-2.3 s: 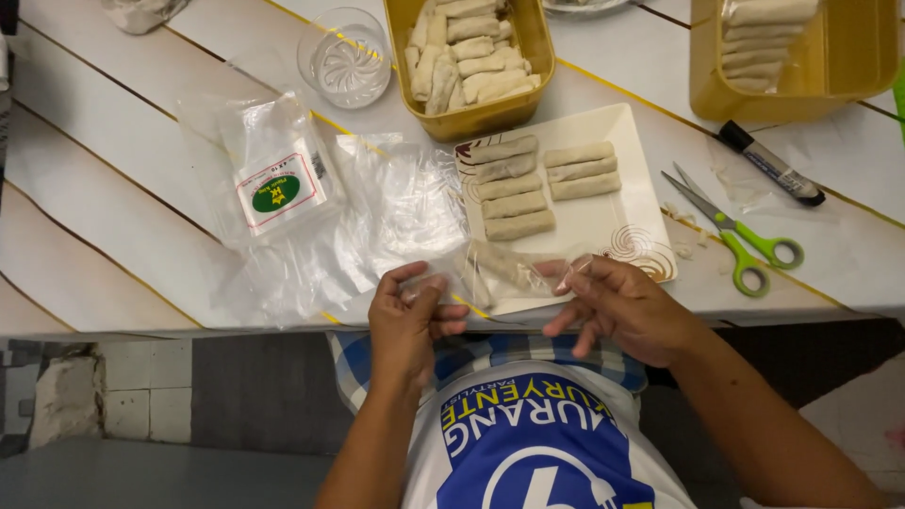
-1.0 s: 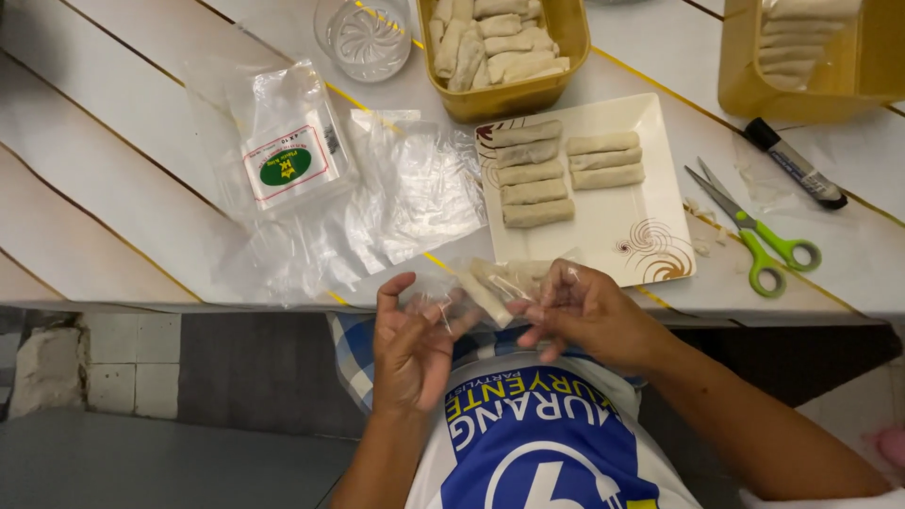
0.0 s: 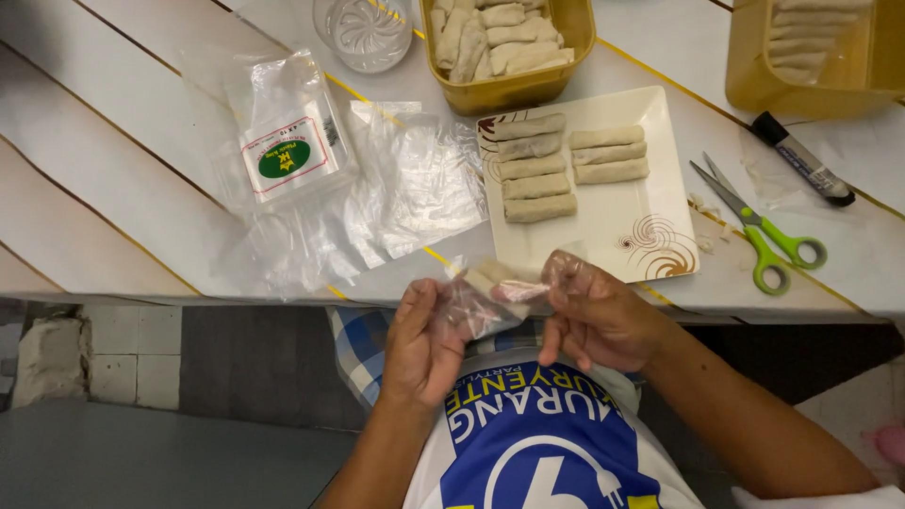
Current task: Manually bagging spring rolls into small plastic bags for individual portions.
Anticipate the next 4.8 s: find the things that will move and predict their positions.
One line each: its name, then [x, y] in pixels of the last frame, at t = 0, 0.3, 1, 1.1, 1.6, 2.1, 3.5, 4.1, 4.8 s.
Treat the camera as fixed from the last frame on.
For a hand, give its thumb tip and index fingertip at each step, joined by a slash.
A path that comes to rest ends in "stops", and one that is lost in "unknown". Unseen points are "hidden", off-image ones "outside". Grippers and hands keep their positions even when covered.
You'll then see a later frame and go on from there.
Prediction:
clear plastic bag with spring rolls: [503, 288] [503, 297] [499, 284] [500, 284] [503, 282] [500, 287] [489, 304] [485, 306] [480, 306]
left hand: [428, 284]/[433, 292] [436, 287]/[462, 277] [455, 311]/[456, 259] [452, 305]/[459, 263] [464, 312]/[461, 319] [461, 320]/[457, 314] [454, 318]/[449, 289] [440, 313]/[455, 305] [414, 320]/[420, 324]
right hand: [547, 288]/[554, 291] [542, 297]/[539, 287] [546, 316]/[540, 322] [548, 318]/[544, 322] [541, 308]/[533, 312] [543, 319]/[537, 325] [528, 340]/[525, 340] [523, 343]/[518, 350] [528, 348]/[522, 358]

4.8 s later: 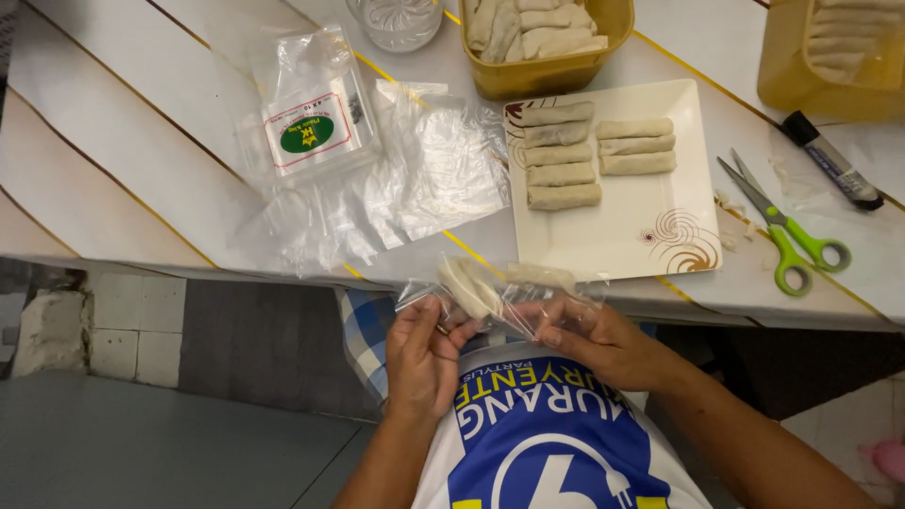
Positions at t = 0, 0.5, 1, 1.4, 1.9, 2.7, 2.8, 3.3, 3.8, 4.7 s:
clear plastic bag with spring rolls: [498, 290] [503, 276] [504, 272] [500, 270] [505, 271] [497, 290] [495, 291] [495, 285] [482, 280] [515, 306]
left hand: [429, 301]/[435, 306] [451, 304]/[445, 306] [458, 301]/[430, 292] [429, 289]/[426, 294] [429, 296]/[419, 296] [428, 312]/[429, 323] [427, 313]/[430, 322] [433, 312]/[426, 316] [441, 305]/[432, 301] [458, 315]/[453, 316]
right hand: [545, 333]/[538, 343] [551, 323]/[545, 334] [532, 318]/[520, 325] [540, 312]/[532, 316] [556, 293]/[549, 299] [533, 311]/[530, 321] [533, 309]/[530, 323] [525, 317]/[517, 327] [515, 324]/[507, 329] [546, 331]/[542, 326]

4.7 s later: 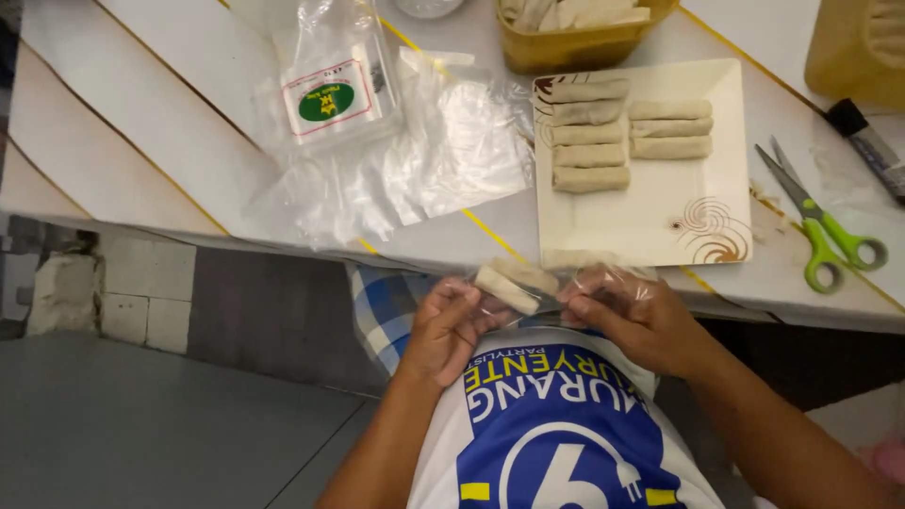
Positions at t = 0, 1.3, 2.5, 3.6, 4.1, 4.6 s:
clear plastic bag with spring rolls: [537, 284] [530, 274] [553, 243] [572, 216] [534, 227] [516, 230]
left hand: [476, 291]/[471, 292] [451, 279]/[457, 281] [475, 278]/[500, 269] [490, 261]/[502, 239] [469, 241]/[508, 208] [439, 219]/[441, 227]
right hand: [571, 310]/[566, 304] [580, 301]/[562, 309] [608, 263]/[592, 281] [653, 219]/[633, 250] [617, 240]/[603, 258] [570, 261]/[567, 266]

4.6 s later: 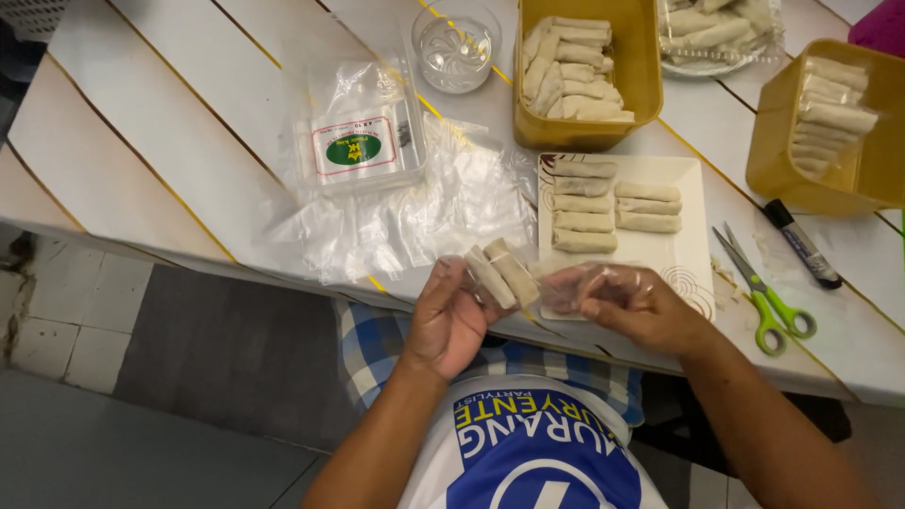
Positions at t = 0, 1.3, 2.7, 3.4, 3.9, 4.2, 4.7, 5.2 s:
clear plastic bag with spring rolls: [530, 279] [525, 293] [505, 304] [496, 307] [492, 310] [486, 308] [480, 311] [477, 310]
left hand: [459, 264]/[460, 271] [457, 296]/[461, 302] [486, 337]/[476, 319] [489, 340]/[470, 324] [474, 336]/[467, 319] [444, 335]/[469, 308] [448, 323]/[472, 317] [452, 332]/[449, 314]
right hand: [580, 309]/[576, 313] [533, 320]/[546, 302] [506, 332]/[524, 321] [522, 327]/[535, 322] [514, 325]/[529, 327] [514, 328]/[519, 321] [513, 326]/[512, 328] [524, 321]/[504, 322]

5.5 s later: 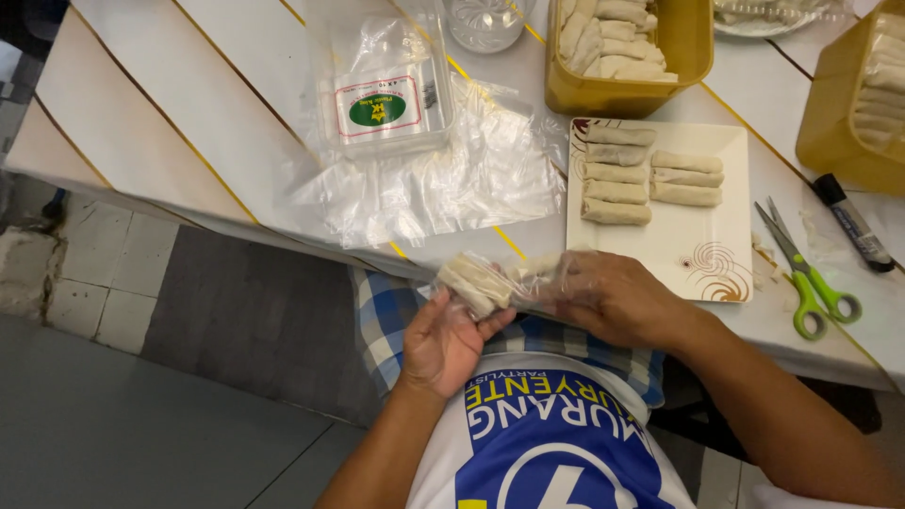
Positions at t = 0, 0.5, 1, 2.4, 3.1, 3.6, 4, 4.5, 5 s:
clear plastic bag with spring rolls: [498, 284] [498, 291] [493, 290] [458, 251] [477, 255] [489, 261] [503, 275] [507, 276] [522, 281]
left hand: [442, 293]/[471, 258] [464, 299]/[475, 272] [463, 297]/[473, 269] [416, 257]/[435, 226] [431, 241]/[457, 227] [457, 248]/[488, 238] [469, 262]/[508, 254] [480, 271]/[499, 251] [489, 271]/[521, 260]
right hand: [549, 306]/[536, 305] [570, 316]/[562, 298] [617, 268]/[565, 242] [509, 236]/[509, 230] [505, 261]/[496, 229] [522, 229]/[518, 218] [548, 248]/[550, 236] [551, 274]/[556, 264] [562, 286]/[567, 276]

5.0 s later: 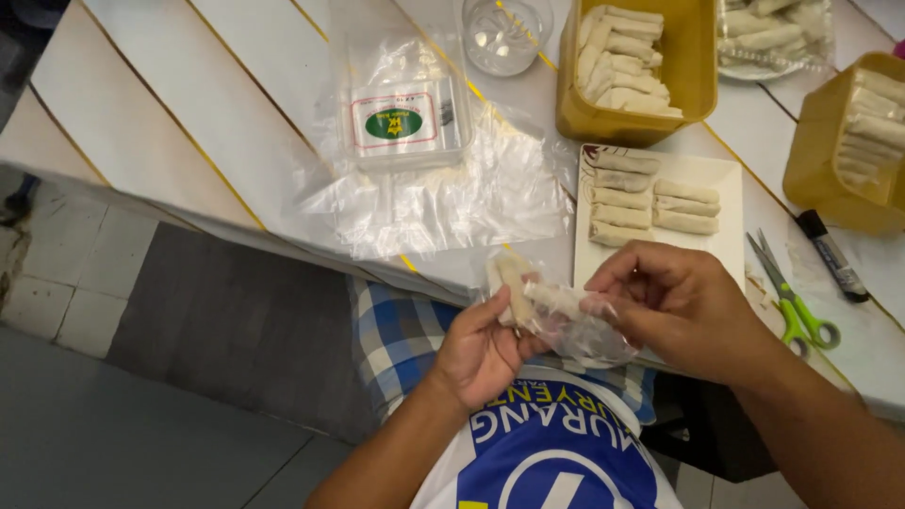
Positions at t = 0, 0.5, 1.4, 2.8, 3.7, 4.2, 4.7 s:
clear plastic bag with spring rolls: [544, 303] [528, 294] [537, 294] [504, 262] [503, 253] [534, 210] [489, 216]
left hand: [509, 291]/[538, 280] [515, 296]/[525, 273] [478, 281]/[496, 260] [424, 270]/[406, 257] [549, 216]/[542, 207] [540, 142]/[539, 149] [463, 137]/[462, 144]
right hand: [590, 309]/[594, 299] [569, 320]/[564, 291] [587, 314]/[606, 309] [596, 256]/[589, 245] [525, 211]/[525, 187] [528, 257]/[539, 188] [513, 256]/[512, 206]

